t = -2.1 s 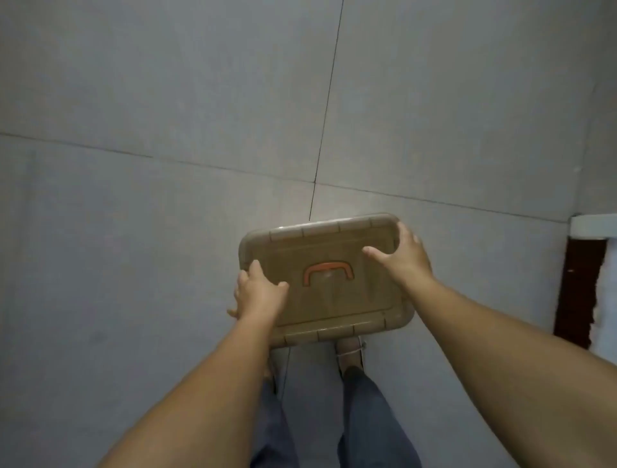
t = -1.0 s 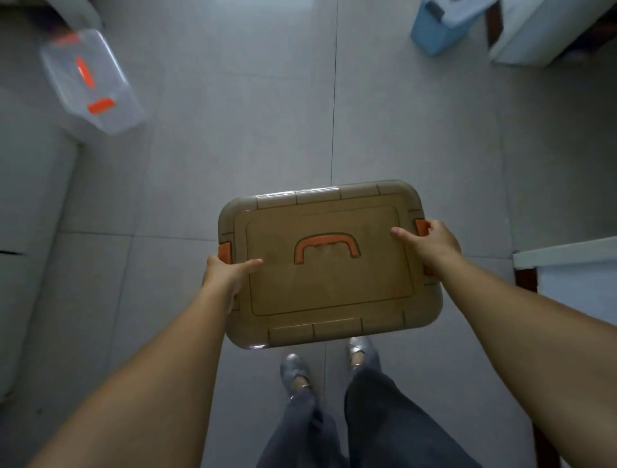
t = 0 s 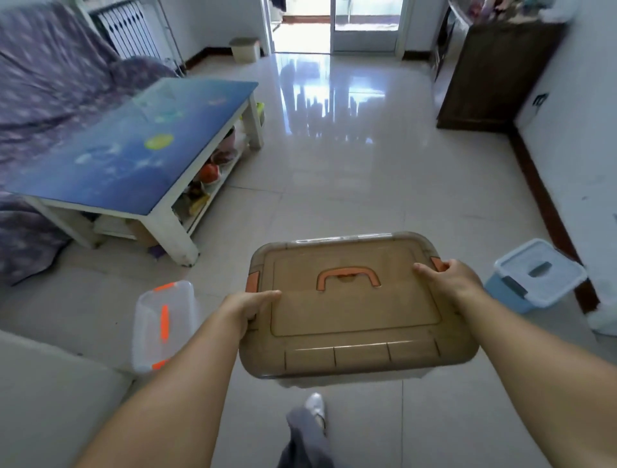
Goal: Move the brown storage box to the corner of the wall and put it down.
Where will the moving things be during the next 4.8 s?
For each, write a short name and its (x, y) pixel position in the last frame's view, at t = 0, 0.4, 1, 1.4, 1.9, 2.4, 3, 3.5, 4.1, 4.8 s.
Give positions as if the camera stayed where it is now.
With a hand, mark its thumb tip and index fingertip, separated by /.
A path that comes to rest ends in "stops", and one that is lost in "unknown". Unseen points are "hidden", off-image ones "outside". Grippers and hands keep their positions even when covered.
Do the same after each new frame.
brown storage box with orange handle: (354, 304) (330, 185) (318, 97) (310, 66) (313, 44) (300, 28) (272, 18) (252, 14) (241, 12) (235, 13)
left hand: (286, 289)/(271, 300) (282, 161)/(271, 174) (283, 76)/(277, 80) (279, 39)/(274, 52) (286, 23)/(282, 34) (276, 8)/(273, 18) outside/(249, 5) outside/(229, 1) outside outside/(215, 1)
right hand: (413, 260)/(433, 265) (374, 154)/(392, 164) (348, 69)/(362, 78) (337, 41)/(346, 51) (332, 17)/(340, 27) (315, 2)/(322, 10) outside/(288, 3) outside/(267, 0) outside outside

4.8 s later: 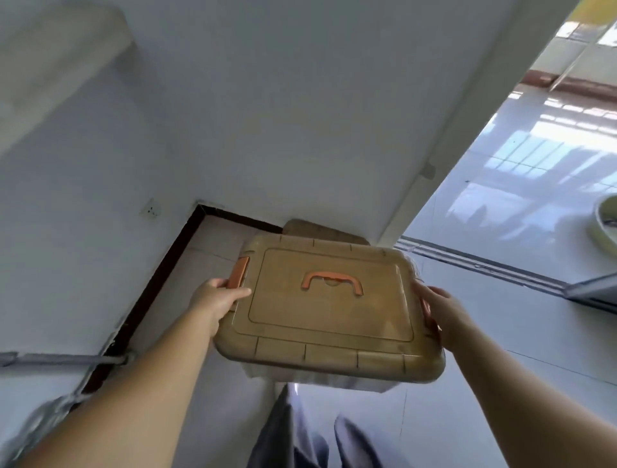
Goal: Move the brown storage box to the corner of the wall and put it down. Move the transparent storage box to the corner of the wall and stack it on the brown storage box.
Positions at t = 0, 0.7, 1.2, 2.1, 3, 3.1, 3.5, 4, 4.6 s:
brown storage box with orange handle: (330, 309) (328, 246) (333, 239) (334, 237) (316, 241) (316, 241) (316, 241) hidden hidden
left hand: (253, 291)/(234, 281) (281, 239)/(269, 228) (276, 241)/(258, 246) (271, 255)/(262, 242) (349, 277)/(335, 258) (382, 298)/(370, 281) outside outside unknown
right hand: (409, 279)/(410, 291) (361, 233)/(372, 237) (362, 246)/(381, 258) (362, 259)/(377, 264) (442, 322)/(463, 338) (490, 370)/(506, 389) outside unknown

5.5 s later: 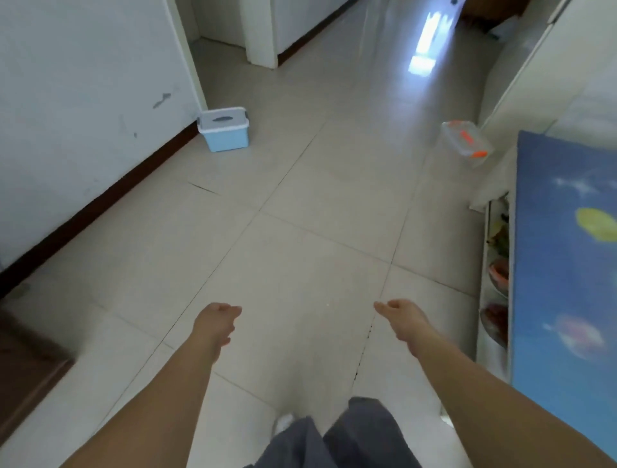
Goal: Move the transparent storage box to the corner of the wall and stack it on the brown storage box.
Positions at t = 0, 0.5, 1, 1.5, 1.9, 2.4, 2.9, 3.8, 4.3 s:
transparent storage box with orange handle: (464, 147) (464, 147) (464, 147) (464, 147) (464, 147) (464, 147) (464, 147) (479, 117) (505, 81)
left hand: (240, 305)/(234, 306) (312, 166)/(304, 174) (354, 94)/(346, 101) (411, 65)/(404, 72) (452, 58)/(445, 65) (471, 82)/(468, 86) (463, 126)/(455, 123) (470, 100)/(460, 101) (504, 62)/(495, 69)
right hand: (375, 299)/(386, 303) (399, 182)/(403, 195) (421, 112)/(424, 126) (459, 86)/(461, 100) (489, 78)/(488, 90) (495, 102)/(492, 111) (479, 148)/(483, 159) (501, 120)/(498, 132) (521, 81)/(518, 92)

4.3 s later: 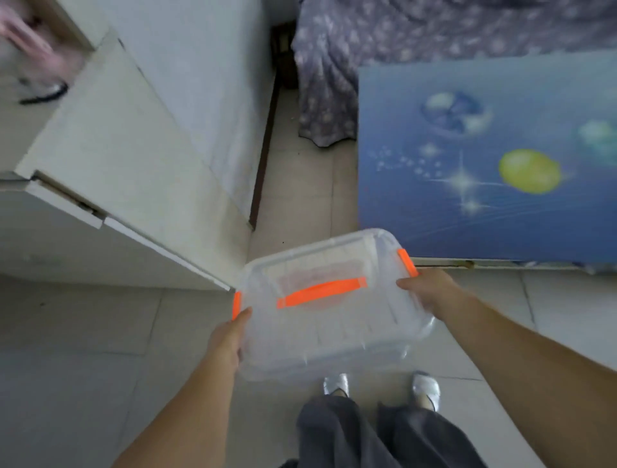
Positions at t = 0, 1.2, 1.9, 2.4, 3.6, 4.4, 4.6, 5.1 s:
transparent storage box with orange handle: (330, 305) outside outside outside outside outside outside outside
left hand: (253, 312)/(253, 324) outside outside outside outside outside outside outside
right hand: (394, 285)/(403, 285) outside outside outside outside outside outside outside

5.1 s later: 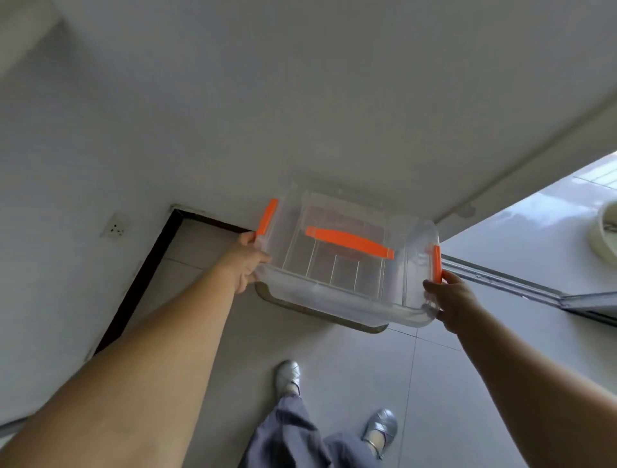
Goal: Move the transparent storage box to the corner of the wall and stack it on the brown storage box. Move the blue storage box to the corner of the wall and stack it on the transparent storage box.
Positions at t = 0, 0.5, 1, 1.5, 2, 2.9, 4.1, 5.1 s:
transparent storage box with orange handle: (347, 255) (340, 244) (337, 257) (339, 268) (339, 268) hidden hidden hidden
left hand: (269, 259)/(264, 237) (273, 253)/(267, 224) (258, 275)/(262, 245) (303, 254)/(278, 221) (540, 323)/(506, 279) outside unknown
right hand: (421, 282)/(428, 269) (411, 292)/(415, 266) (411, 309)/(411, 285) (425, 301)/(449, 290) outside outside unknown

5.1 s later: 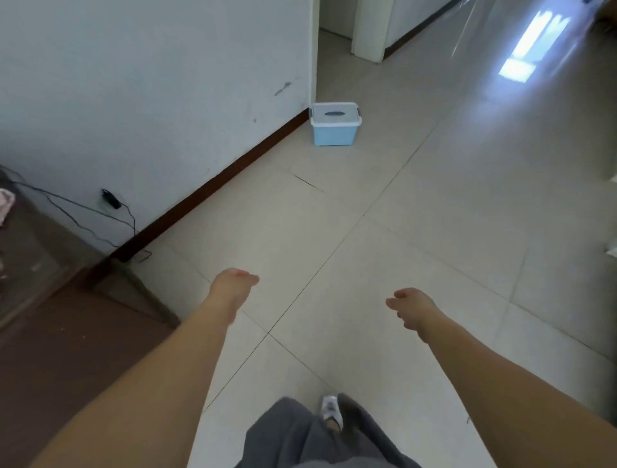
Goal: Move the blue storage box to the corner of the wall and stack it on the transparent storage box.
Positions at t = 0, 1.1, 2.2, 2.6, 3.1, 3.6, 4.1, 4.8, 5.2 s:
blue storage box with white lid: (335, 124) (335, 124) (335, 124) (333, 123) (341, 102) (360, 65) (396, 49) (419, 113) (450, 187)
left hand: (257, 276)/(253, 275) (310, 65)/(305, 73) (321, 96)/(314, 101) (316, 120)/(308, 125) (318, 90)/(313, 97) (336, 45)/(331, 55) (384, 19)/(380, 22) (456, 64)/(449, 84) (516, 140)/(501, 155)
right hand: (386, 300)/(394, 294) (366, 79)/(370, 87) (357, 99)/(358, 104) (354, 115)/(359, 119) (362, 95)/(366, 102) (385, 59)/(388, 68) (418, 50)/(420, 64) (413, 122)/(415, 134) (421, 213)/(422, 225)

